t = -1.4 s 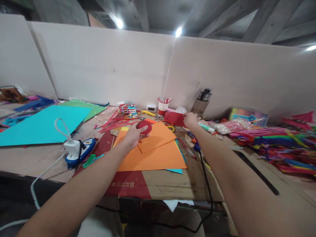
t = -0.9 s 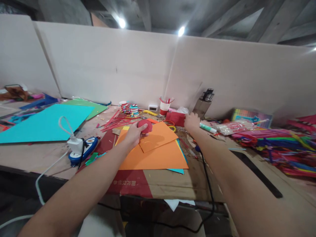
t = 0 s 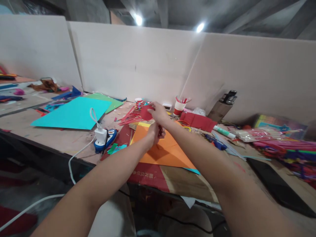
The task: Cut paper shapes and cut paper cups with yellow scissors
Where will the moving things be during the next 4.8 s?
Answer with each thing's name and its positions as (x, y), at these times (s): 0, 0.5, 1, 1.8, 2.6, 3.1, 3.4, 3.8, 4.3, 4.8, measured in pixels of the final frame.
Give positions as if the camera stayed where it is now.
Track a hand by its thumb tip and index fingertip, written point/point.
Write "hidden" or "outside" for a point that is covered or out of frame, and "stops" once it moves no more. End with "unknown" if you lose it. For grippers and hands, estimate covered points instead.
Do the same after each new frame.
red paper circle: (147, 113) (123, 133) stops
small orange paper sheet: (160, 142) (160, 142) (160, 142) (171, 137) (164, 108) (148, 102) (147, 98) (146, 93) (143, 90) (153, 102)
large orange paper sheet: (162, 153) (162, 153) (162, 153) (162, 153) (162, 153) (157, 147) (158, 139) (157, 143) (164, 132) (162, 141)
yellow paper sheet: (142, 126) (142, 126) (142, 126) (142, 126) (142, 126) (142, 126) (142, 126) (142, 126) (156, 128) (147, 124)
blue paper sheet: (195, 171) (195, 171) (195, 171) (195, 171) (195, 171) (195, 171) (195, 171) (176, 154) (159, 138) (190, 168)
right hand: (150, 109)/(148, 104) (124, 129)/(125, 130) (156, 118)/(153, 116) (179, 132)/(183, 126) (183, 126)/(179, 120) (162, 164)/(156, 149) (161, 150)/(160, 145) (161, 160)/(157, 150) (165, 142)/(170, 147) (165, 150)/(165, 147)

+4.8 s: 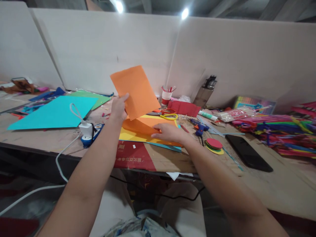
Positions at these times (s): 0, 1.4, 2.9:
small orange paper sheet: (135, 92) (155, 133) (160, 131)
large orange paper sheet: (150, 129) (155, 137) (155, 137)
paper cup with red sticks: (167, 97) (167, 97) (167, 89)
left hand: (130, 94)/(129, 91) (162, 124)/(161, 124) (161, 121)/(162, 119)
right hand: (152, 136)/(153, 134) (167, 111)/(167, 112) (165, 90)/(166, 87)

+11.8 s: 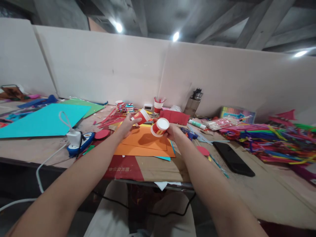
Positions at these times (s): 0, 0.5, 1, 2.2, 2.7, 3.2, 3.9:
red and white paper cup: (141, 117) (140, 119) (134, 114) (148, 120) (141, 118) hidden hidden
red and white paper cup: (160, 127) (156, 133) (155, 128) (154, 135) (154, 135) (154, 135) (163, 124)
yellow scissors: hidden hidden hidden hidden hidden (158, 126) (165, 120)
left hand: (142, 120)/(138, 114) (139, 115)/(135, 116) (131, 113)/(129, 112) (144, 118)/(143, 120) (139, 116)/(138, 119) unknown
right hand: (158, 123)/(158, 127) (158, 118)/(155, 121) (151, 128)/(155, 121) (162, 125)/(156, 118) unknown

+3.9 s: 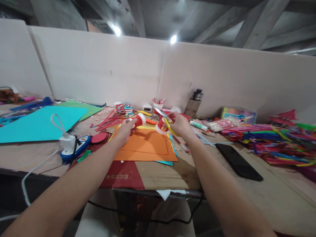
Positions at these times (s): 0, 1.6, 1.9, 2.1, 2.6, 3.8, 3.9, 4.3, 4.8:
red and white paper cup: (163, 126) (173, 123) stops
yellow scissors: (166, 122) (164, 128) (162, 132) (161, 132) stops
right hand: (163, 124)/(167, 116) (156, 124)/(158, 125) (152, 129)/(156, 132) (151, 130)/(155, 133) (152, 129)/(154, 132) (150, 130)/(154, 134) stops

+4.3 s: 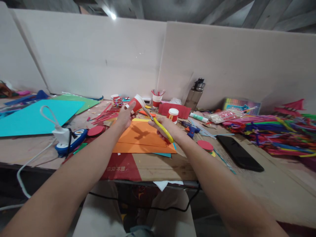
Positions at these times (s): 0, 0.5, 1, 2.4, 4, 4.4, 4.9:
red and white paper cup: (137, 103) (136, 103) (136, 103) (136, 103) (136, 103) (134, 103) (124, 100)
left hand: (136, 102)/(132, 104) (135, 101)/(131, 104) (135, 101)/(131, 104) (136, 101)/(132, 104) (133, 98)/(131, 104) (131, 97)/(129, 102) (120, 93)/(122, 101)

